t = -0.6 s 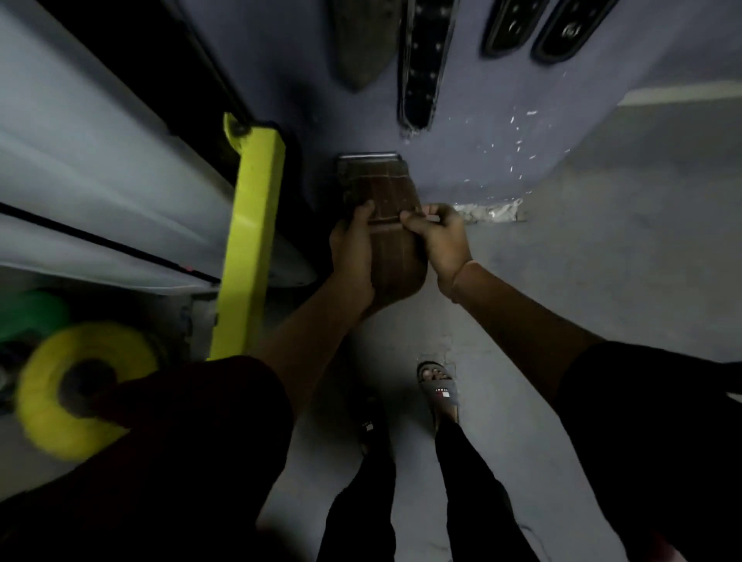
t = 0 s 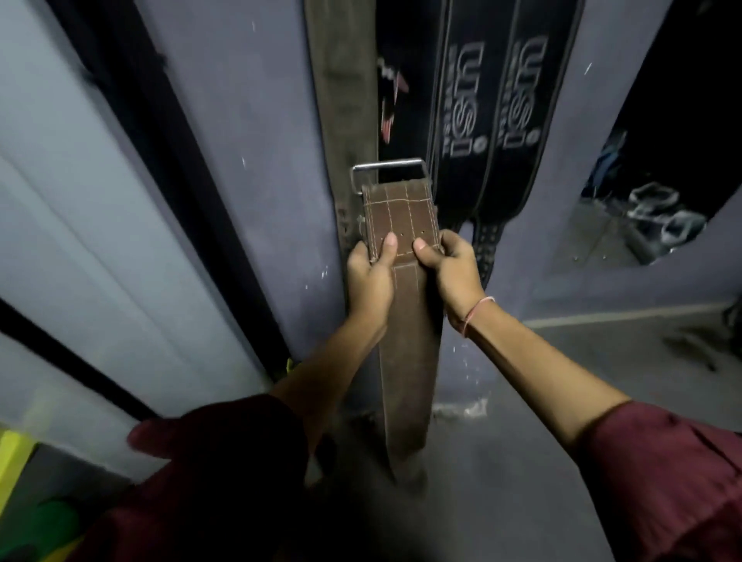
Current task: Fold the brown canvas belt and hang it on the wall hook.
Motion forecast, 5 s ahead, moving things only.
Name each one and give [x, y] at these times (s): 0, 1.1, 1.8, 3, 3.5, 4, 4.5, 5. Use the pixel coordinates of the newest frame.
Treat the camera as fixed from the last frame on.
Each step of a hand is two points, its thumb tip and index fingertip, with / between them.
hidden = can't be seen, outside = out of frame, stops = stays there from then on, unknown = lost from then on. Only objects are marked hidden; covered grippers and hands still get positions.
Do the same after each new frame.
brown canvas belt: [408, 319] [452, 107] [485, 98] [495, 114] [467, 137] [460, 152] [453, 173] [448, 168]
left hand: [390, 240]/[390, 236] outside outside outside outside outside outside outside
right hand: [415, 247]/[411, 244] outside outside outside outside outside [469, 57]/[468, 24] outside

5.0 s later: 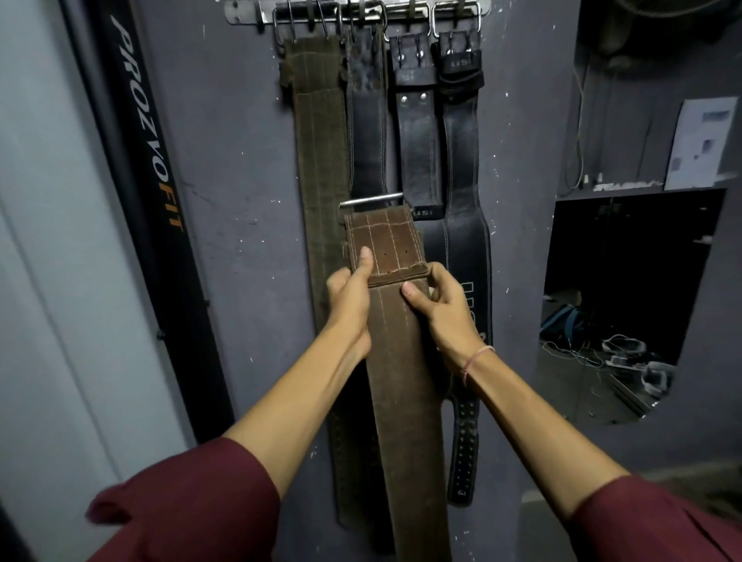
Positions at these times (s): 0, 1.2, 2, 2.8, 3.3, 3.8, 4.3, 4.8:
brown canvas belt: [406, 388] [411, 370] [401, 375] [350, 309] [312, 263] [279, 214] [279, 177] [276, 170]
left hand: [372, 245]/[381, 266] [391, 342]/[389, 345] [357, 215]/[363, 235] [293, 159]/[321, 174] [286, 173]/[303, 177] [247, 116]/[262, 130] [219, 32]/[237, 62] [237, 29]/[238, 48]
right hand: [404, 287]/[404, 278] [410, 223]/[406, 224] [404, 248]/[424, 234] [372, 147]/[352, 166] [303, 128]/[304, 138] [276, 71]/[279, 86] [263, 0]/[278, 8] outside

